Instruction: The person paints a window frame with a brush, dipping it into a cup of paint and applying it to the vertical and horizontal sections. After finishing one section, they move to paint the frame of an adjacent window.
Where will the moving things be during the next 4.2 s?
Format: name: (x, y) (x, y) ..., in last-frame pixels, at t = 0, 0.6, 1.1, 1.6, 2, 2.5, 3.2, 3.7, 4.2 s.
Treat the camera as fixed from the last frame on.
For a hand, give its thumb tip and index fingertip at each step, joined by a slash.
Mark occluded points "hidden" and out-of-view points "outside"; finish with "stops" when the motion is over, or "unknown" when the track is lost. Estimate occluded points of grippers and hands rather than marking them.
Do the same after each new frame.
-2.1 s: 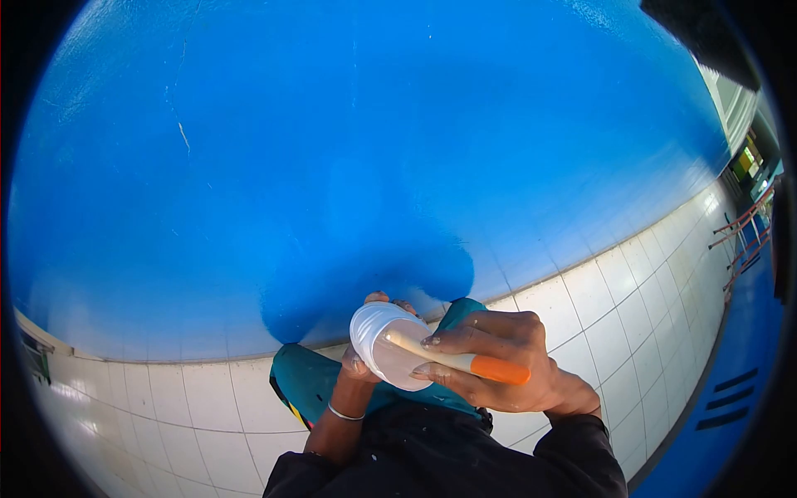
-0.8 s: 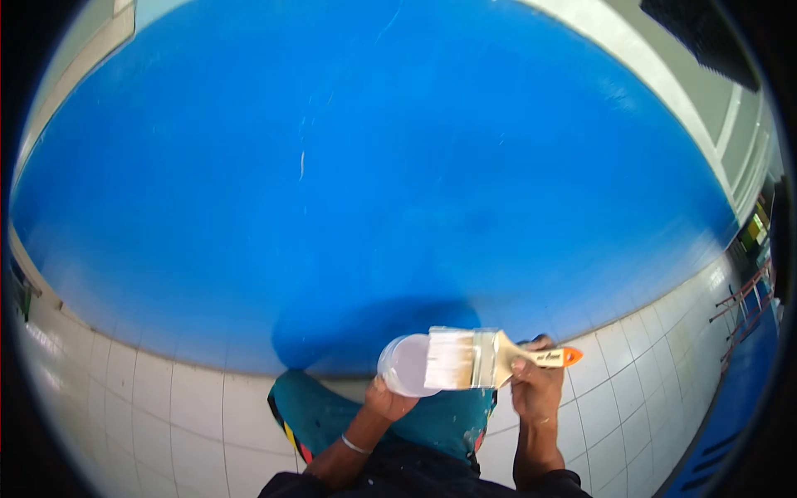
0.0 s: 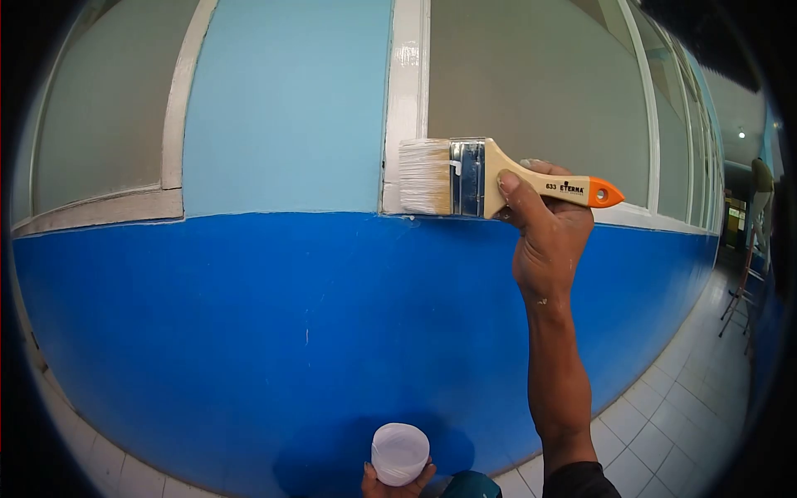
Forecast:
wooden paintbrush with orange tip: (498, 179) (524, 180) (479, 177) (531, 185) (476, 176) (492, 175) (538, 190) (498, 173) (556, 190)
right hand: (510, 174)/(523, 163) (534, 178)/(549, 168) (486, 172)/(502, 160) (539, 186)/(553, 175) (482, 171)/(501, 160) (501, 175)/(517, 161) (546, 190)/(558, 180) (507, 170)/(519, 155) (565, 190)/(574, 179)

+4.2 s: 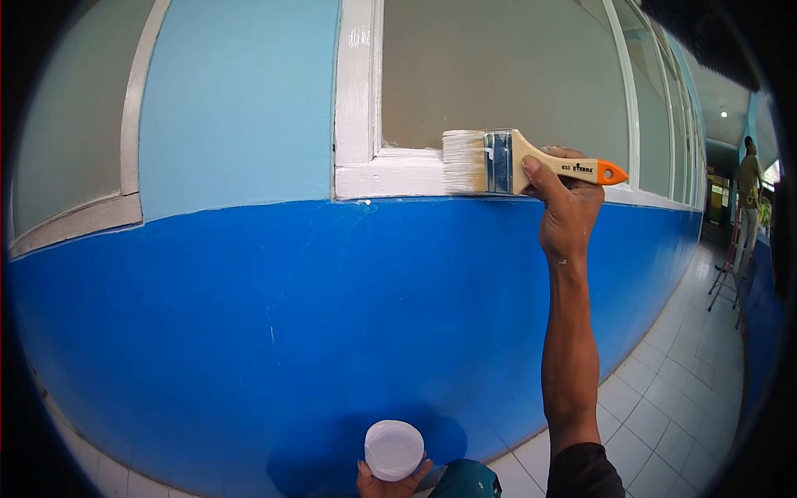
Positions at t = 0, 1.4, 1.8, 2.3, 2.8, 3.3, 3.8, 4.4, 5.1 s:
wooden paintbrush with orange tip: (524, 163) (599, 212) (557, 127) (477, 118) (588, 164) (574, 72) (550, 22) (512, 131) (521, 154)
white plastic paint cup: (394, 449) (237, 92) (132, 22) (109, 27) (102, 22) (649, 242) hidden (691, 406) (679, 362)
left hand: (350, 464)/(402, 443) (252, 105)/(349, 145) (145, 40)/(264, 106) (118, 43)/(217, 108) (113, 45)/(218, 83) unknown
right hand: (533, 162)/(543, 151) (618, 210)/(613, 227) (540, 121)/(556, 123) (457, 110)/(479, 112) (601, 160)/(613, 176) (587, 82)/(597, 66) (575, 46)/(573, 23) (526, 141)/(526, 144) (526, 160)/(530, 165)

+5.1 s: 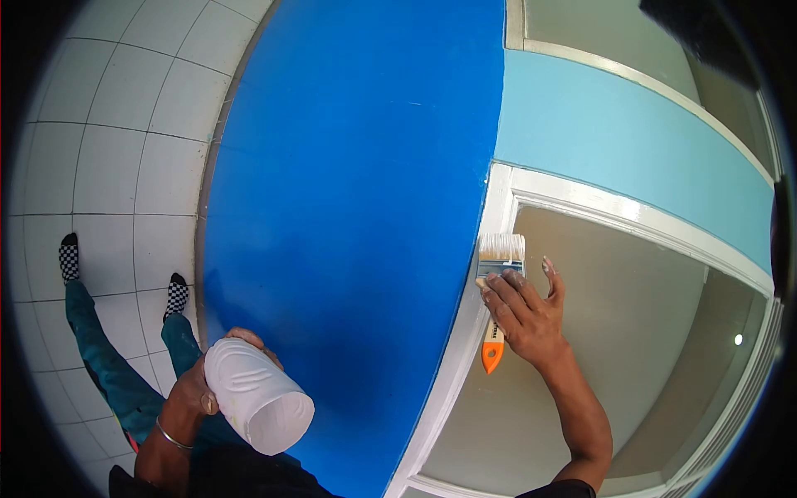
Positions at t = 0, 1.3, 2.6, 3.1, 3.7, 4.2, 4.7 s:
wooden paintbrush with orange tip: (499, 293) (515, 197) (518, 237) (527, 274) (509, 495) outside outside
white plastic paint cup: (258, 395) (268, 375) (272, 417) (269, 425) outside outside outside
left hand: (208, 414)/(256, 341) (216, 394)/(272, 321) (223, 434)/(275, 363) (219, 443)/(268, 366) outside/(356, 448) outside/(377, 495) outside
right hand: (493, 300)/(490, 296) (509, 206)/(524, 200) (511, 240)/(529, 247) (530, 275)/(529, 265) outside/(516, 496) outside outside

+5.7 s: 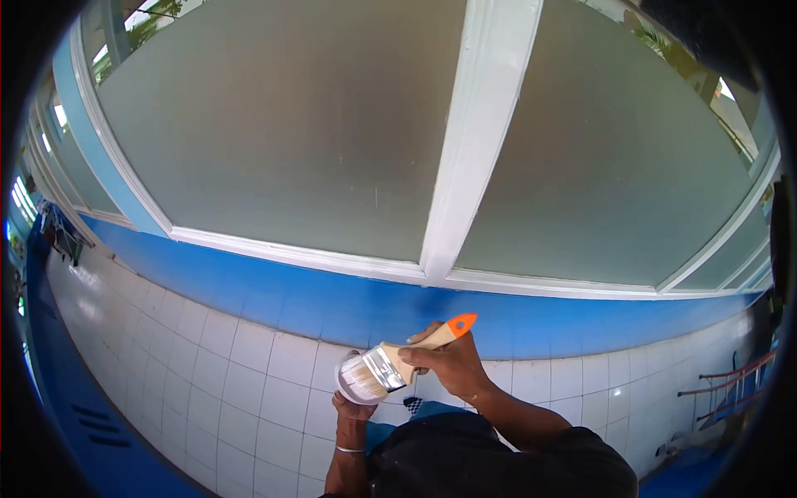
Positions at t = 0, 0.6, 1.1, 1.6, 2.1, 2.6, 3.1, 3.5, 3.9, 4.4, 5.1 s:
wooden paintbrush with orange tip: (402, 361) (356, 332) (358, 334) (349, 339) (309, 313) (346, 315) (281, 297) (299, 294) (312, 298) (333, 299) (361, 304)
white plastic paint cup: (361, 377) (323, 330) (327, 322) (325, 321) (326, 323) (331, 323) stops
left hand: (334, 394)/(356, 351) (301, 335)/(330, 317) (309, 330)/(329, 311) (303, 328)/(326, 309) (305, 327)/(329, 312) (310, 327)/(334, 312) stops
right hand: (403, 354)/(410, 346) (357, 341)/(373, 333) (360, 344)/(376, 339) (352, 345)/(364, 344) (309, 319)/(320, 314) (345, 321)/(356, 319) (277, 303)/(286, 290) (297, 301)/(307, 289) (312, 304)/(322, 297) (333, 306)/(343, 302) (361, 312)/(372, 310)

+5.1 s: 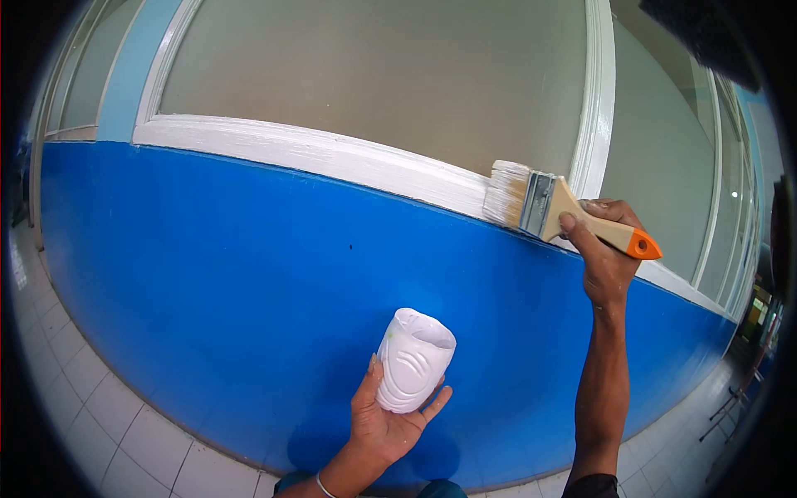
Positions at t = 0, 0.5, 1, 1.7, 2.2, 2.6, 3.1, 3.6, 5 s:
wooden paintbrush with orange tip: (560, 210) (396, 133) (439, 160) (518, 189) (547, 201) (562, 209) (642, 240) (626, 249) (498, 204)
white plastic paint cup: (412, 361) (409, 361) (408, 362) (410, 361) (412, 360) (412, 360) (409, 364) (345, 288) (177, 69)
right hand: (567, 219)/(582, 212) (392, 138)/(411, 128) (437, 169)/(456, 157) (522, 199)/(540, 192) (551, 213)/(568, 207) (566, 221)/(582, 219) (645, 257)/(660, 249) (648, 264)/(643, 261) (445, 179)/(494, 168)

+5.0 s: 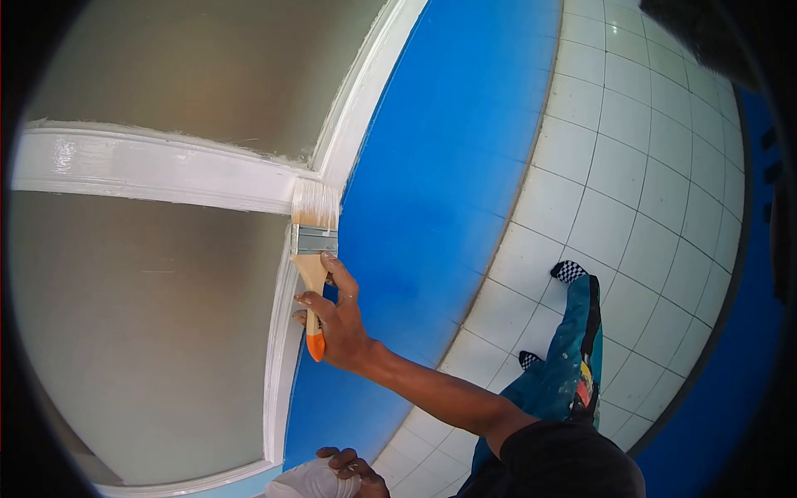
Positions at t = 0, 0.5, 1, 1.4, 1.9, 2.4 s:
wooden paintbrush with orange tip: (314, 265) (317, 315) (314, 258) (311, 281) (310, 308) (392, 280)
right hand: (298, 311)/(297, 296) (306, 361)/(310, 345) (301, 306)/(302, 289) (299, 329)/(303, 311) (303, 355)/(305, 339) (395, 332)/(409, 306)

